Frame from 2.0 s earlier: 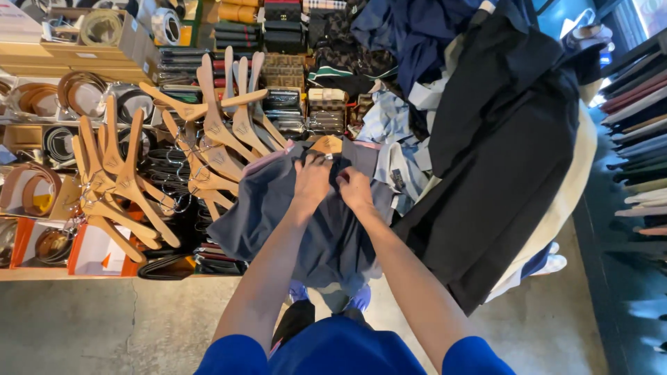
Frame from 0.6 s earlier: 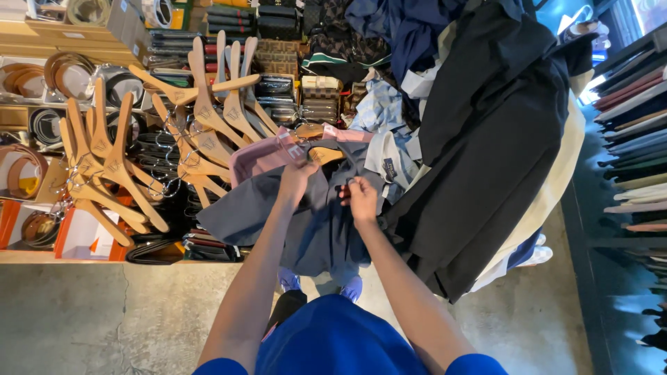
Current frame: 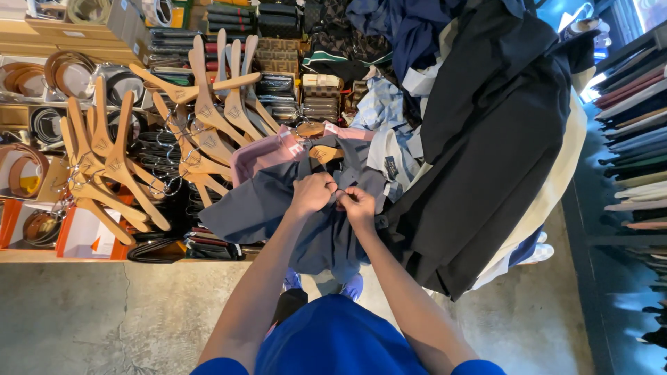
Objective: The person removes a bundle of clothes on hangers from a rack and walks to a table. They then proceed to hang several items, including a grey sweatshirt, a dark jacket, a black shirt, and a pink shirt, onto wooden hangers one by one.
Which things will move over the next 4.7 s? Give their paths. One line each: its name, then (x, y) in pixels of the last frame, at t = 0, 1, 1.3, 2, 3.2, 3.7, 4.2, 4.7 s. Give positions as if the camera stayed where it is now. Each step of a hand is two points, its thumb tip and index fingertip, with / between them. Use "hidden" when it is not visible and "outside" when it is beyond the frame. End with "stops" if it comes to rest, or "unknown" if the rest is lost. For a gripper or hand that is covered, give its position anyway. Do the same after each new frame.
grey shirt: (307, 219) (304, 224) (303, 223) (301, 223) (304, 214) (300, 199) (298, 211) (340, 219)
wooden hanger: (324, 154) (324, 164) (324, 165) (329, 154) (295, 153) (118, 170) (82, 113) (82, 113)
left hand: (334, 185)/(332, 187) (345, 206)/(348, 204) (321, 183)/(315, 179) (287, 189)/(290, 166) (267, 188)/(261, 176) (124, 190)/(133, 188) (255, 201)/(245, 179) (364, 186)/(367, 174)
right hand: (342, 189)/(341, 192) (342, 189)/(341, 187) (348, 175)/(349, 166) (325, 150)/(324, 151) (279, 171)/(274, 178) (183, 186)/(185, 175) (287, 202)/(294, 188) (361, 217)/(371, 173)

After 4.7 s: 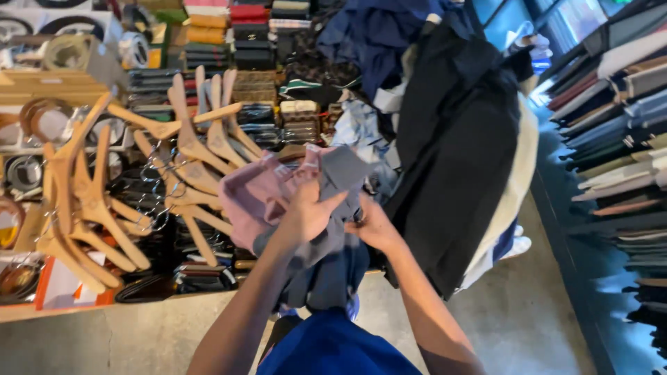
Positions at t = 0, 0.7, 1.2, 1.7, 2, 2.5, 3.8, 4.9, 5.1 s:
grey shirt: (325, 234) (468, 153) (477, 152) stops
pink shirt: (266, 198) (266, 198) (305, 214) (296, 217) (292, 220) (289, 226) (299, 230) (302, 231) (303, 234)
wooden hanger: (292, 153) (292, 153) (292, 153) (294, 157) (299, 161) (288, 171) (293, 179) (292, 183) (304, 182)
left hand: (343, 199)/(344, 188) (431, 108)/(420, 92) (300, 166)/(300, 160) (275, 174)/(268, 162) (278, 182)/(271, 160) (263, 195)/(261, 186) (299, 202)/(300, 198) (284, 208)/(271, 191) (288, 207)/(284, 201)
right hand: (344, 228)/(348, 187) (468, 115)/(474, 95) (345, 186)/(345, 175) (311, 185)/(314, 183) (301, 177)/(298, 185) (295, 188)/(294, 193) (311, 199)/(311, 207) (319, 193)/(321, 187) (302, 199)/(304, 194)

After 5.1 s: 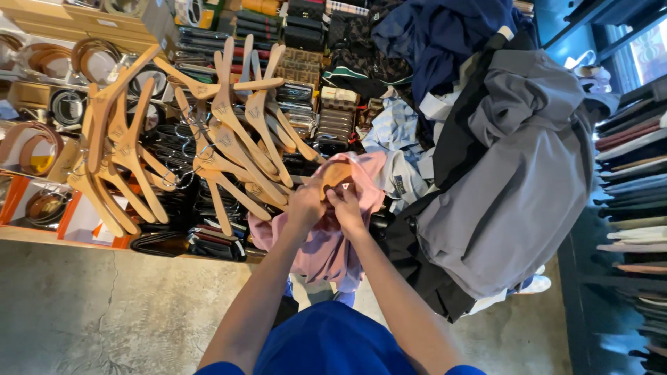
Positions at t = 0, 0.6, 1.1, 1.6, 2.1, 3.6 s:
pink shirt: (325, 227) (319, 223) (326, 217) (322, 201) (309, 205) (555, 158)
wooden hanger: (335, 174) (332, 176) (318, 181) (205, 172) (212, 97) (212, 97)
left hand: (316, 197)/(313, 190) (281, 208)/(272, 179) (296, 179)/(292, 166) (212, 206)/(211, 192) (239, 172)/(226, 155) (547, 147)/(560, 112)
right hand: (331, 191)/(334, 187) (335, 162)/(328, 170) (317, 169)/(307, 182) (248, 182)/(251, 182) (296, 211)/(297, 188) (555, 166)/(590, 144)

